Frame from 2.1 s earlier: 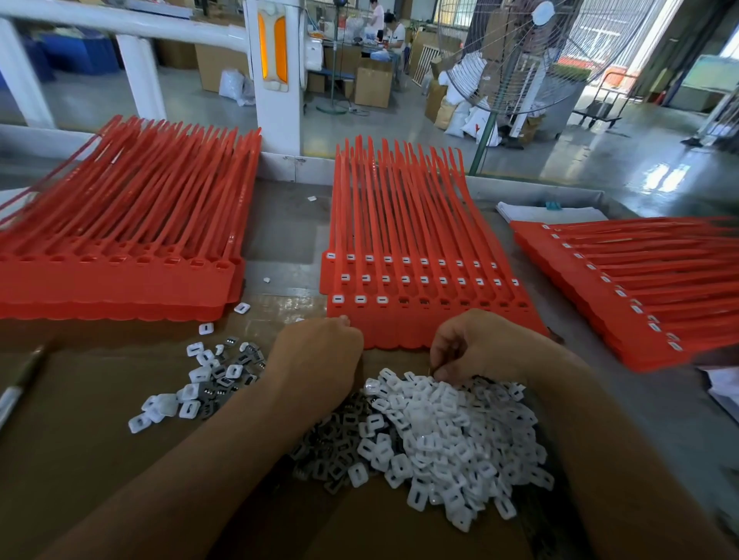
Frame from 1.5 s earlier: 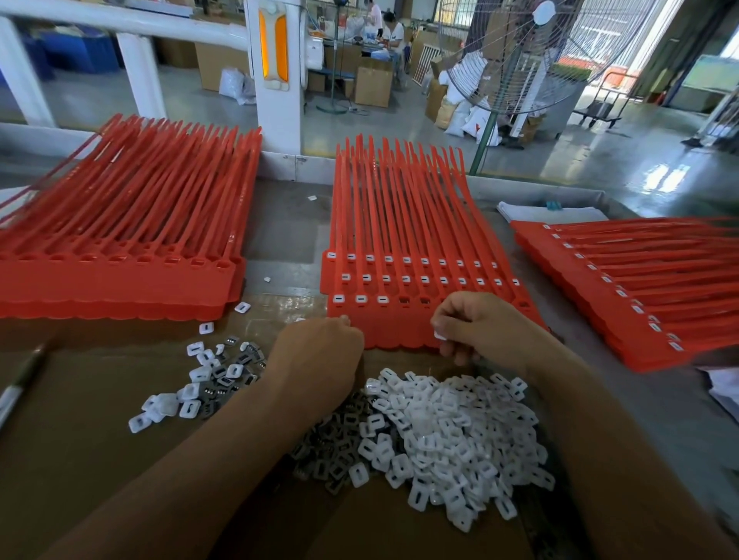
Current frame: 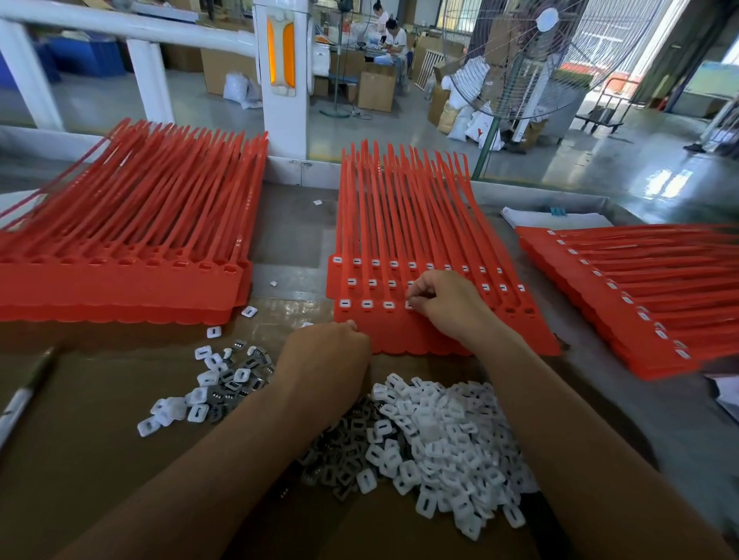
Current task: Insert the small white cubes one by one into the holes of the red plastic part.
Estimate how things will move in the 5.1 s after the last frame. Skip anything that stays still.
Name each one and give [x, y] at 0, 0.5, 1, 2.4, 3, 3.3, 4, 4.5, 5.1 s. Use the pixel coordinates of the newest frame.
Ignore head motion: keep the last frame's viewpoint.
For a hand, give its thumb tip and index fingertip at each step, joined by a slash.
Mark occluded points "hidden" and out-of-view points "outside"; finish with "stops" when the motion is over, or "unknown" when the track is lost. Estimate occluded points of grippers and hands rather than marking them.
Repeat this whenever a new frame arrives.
right hand: [408, 297]/[404, 300] [406, 301]/[408, 291] [403, 298]/[411, 288] [461, 359]/[463, 356] [433, 296]/[424, 294] [426, 301]/[417, 302] [425, 303]/[425, 293] [436, 302]/[430, 293] [452, 380]/[451, 369]

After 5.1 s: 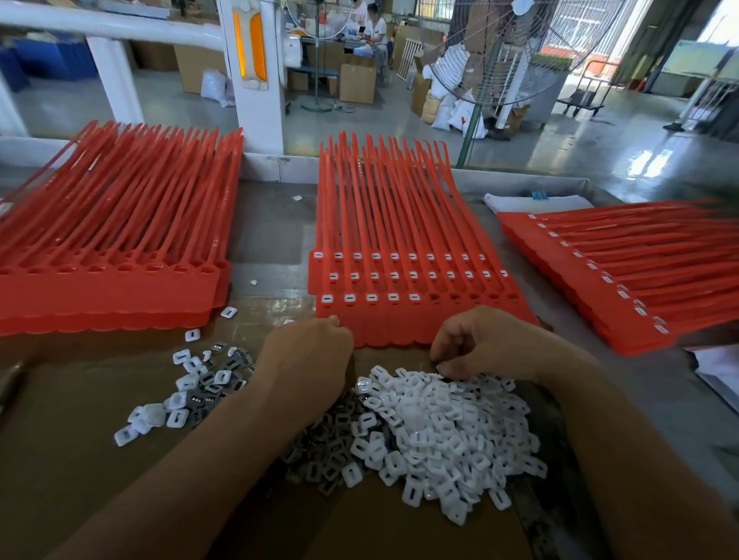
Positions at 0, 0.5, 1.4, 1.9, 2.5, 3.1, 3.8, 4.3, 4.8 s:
small white plastic insert: hidden [446, 344] [436, 293] stops
small white plastic insert: hidden hidden hidden hidden hidden hidden [468, 372] [473, 337] [482, 316]
right hand: [432, 372]/[430, 361] [439, 347]/[439, 342] [432, 290]/[429, 290] [429, 297]/[428, 294] [426, 295]/[429, 287] [441, 300]/[432, 294] [460, 375]/[467, 371] [468, 328]/[471, 326] [474, 328]/[466, 312]

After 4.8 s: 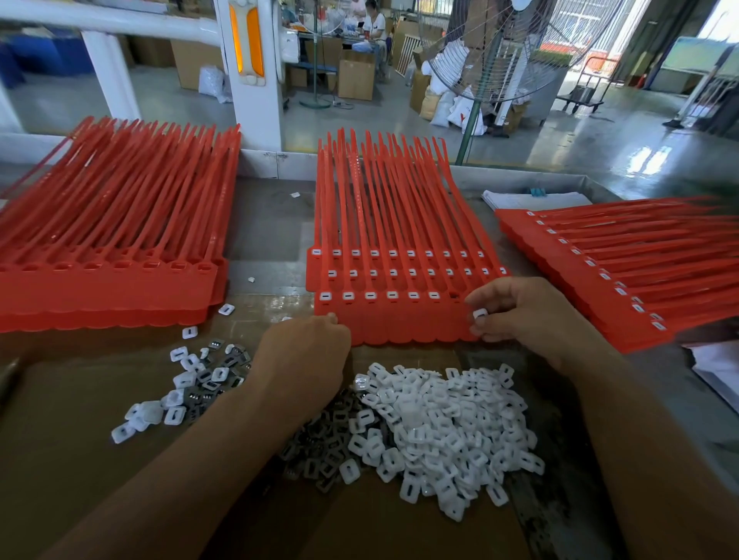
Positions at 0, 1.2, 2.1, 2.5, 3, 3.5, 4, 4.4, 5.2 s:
small white plastic insert: [479, 314] [452, 297] stops
small white plastic insert: hidden hidden hidden hidden hidden [500, 368] [488, 325] [496, 293] [471, 298]
right hand: [471, 326]/[463, 310] [449, 293]/[446, 294] [445, 295]/[455, 283] [463, 287]/[456, 286] [493, 362]/[483, 344] [499, 377]/[492, 364] [482, 327]/[479, 325] [492, 293]/[486, 284] [468, 296]/[463, 296]

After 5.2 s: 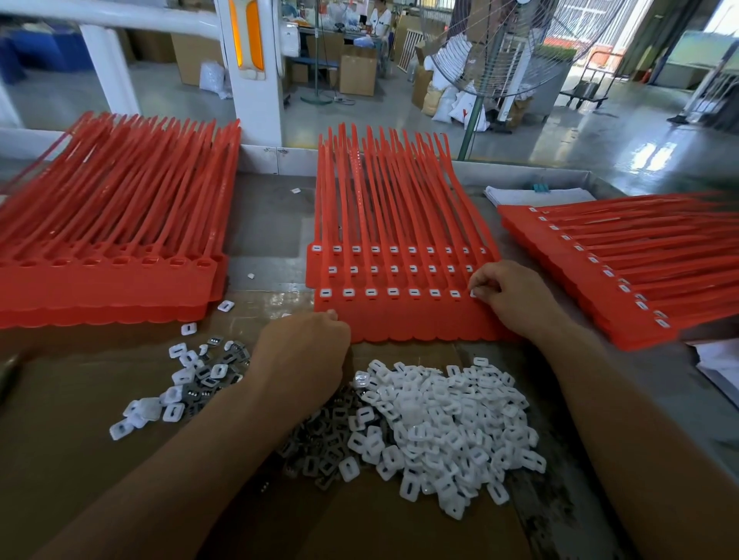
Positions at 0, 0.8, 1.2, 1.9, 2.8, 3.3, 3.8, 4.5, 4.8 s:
small white plastic insert: hidden hidden hidden [479, 359] [498, 311] [498, 290] stops
right hand: [471, 291]/[466, 291] [467, 294]/[472, 278] [479, 287]/[471, 278] [471, 359]/[479, 354] [492, 311]/[484, 303] [494, 288]/[491, 286] [489, 293]/[491, 285] [488, 291]/[497, 283] [500, 291]/[493, 286]

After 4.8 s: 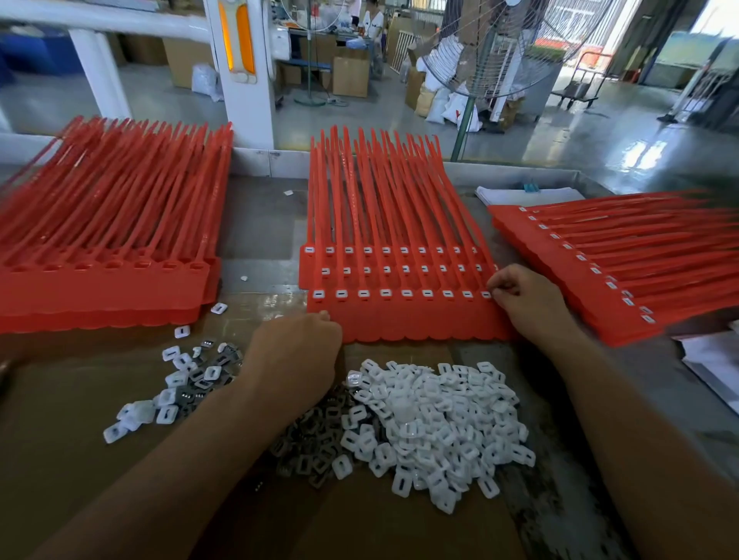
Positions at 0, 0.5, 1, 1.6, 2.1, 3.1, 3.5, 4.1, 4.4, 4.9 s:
small white plastic insert: hidden [484, 367] [482, 366] [510, 292] stops
right hand: [491, 291]/[484, 285] [483, 326]/[483, 319] [474, 372]/[482, 364] [506, 289]/[502, 281] [507, 289]/[502, 287] [502, 290]/[497, 286] [503, 288]/[499, 286] [499, 295]/[496, 291] [501, 294]/[497, 292] [500, 293]/[507, 291]

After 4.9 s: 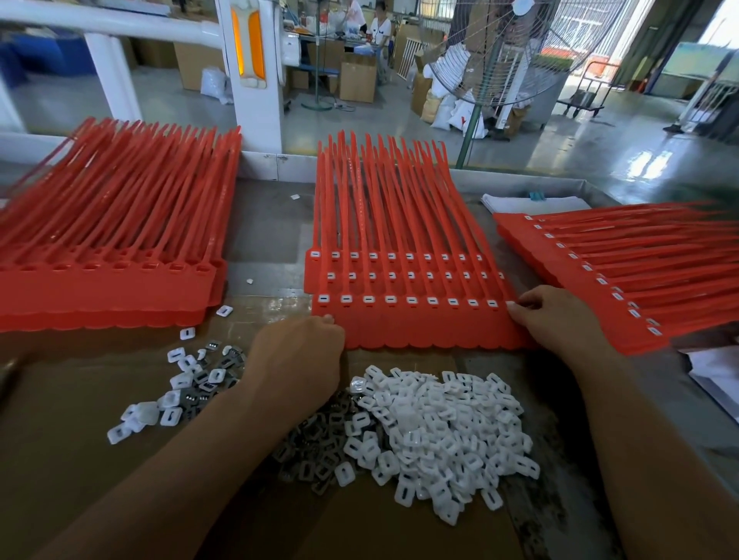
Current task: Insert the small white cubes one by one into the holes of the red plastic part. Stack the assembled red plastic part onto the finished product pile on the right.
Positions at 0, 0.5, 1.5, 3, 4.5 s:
red plastic seal strip: [403, 270] [401, 266] [396, 244] [387, 231] [387, 231]
red plastic seal strip: [117, 238] [117, 238] [117, 238] [117, 238] [174, 205]
left hand: [333, 329]/[341, 331] [329, 328]/[339, 330] [349, 318]/[350, 288] [333, 288]/[324, 316] [256, 251]/[271, 257]
right hand: [505, 301]/[512, 299] [504, 305]/[522, 309] [490, 310]/[501, 288] [424, 316]/[420, 299] [419, 291]/[409, 285]

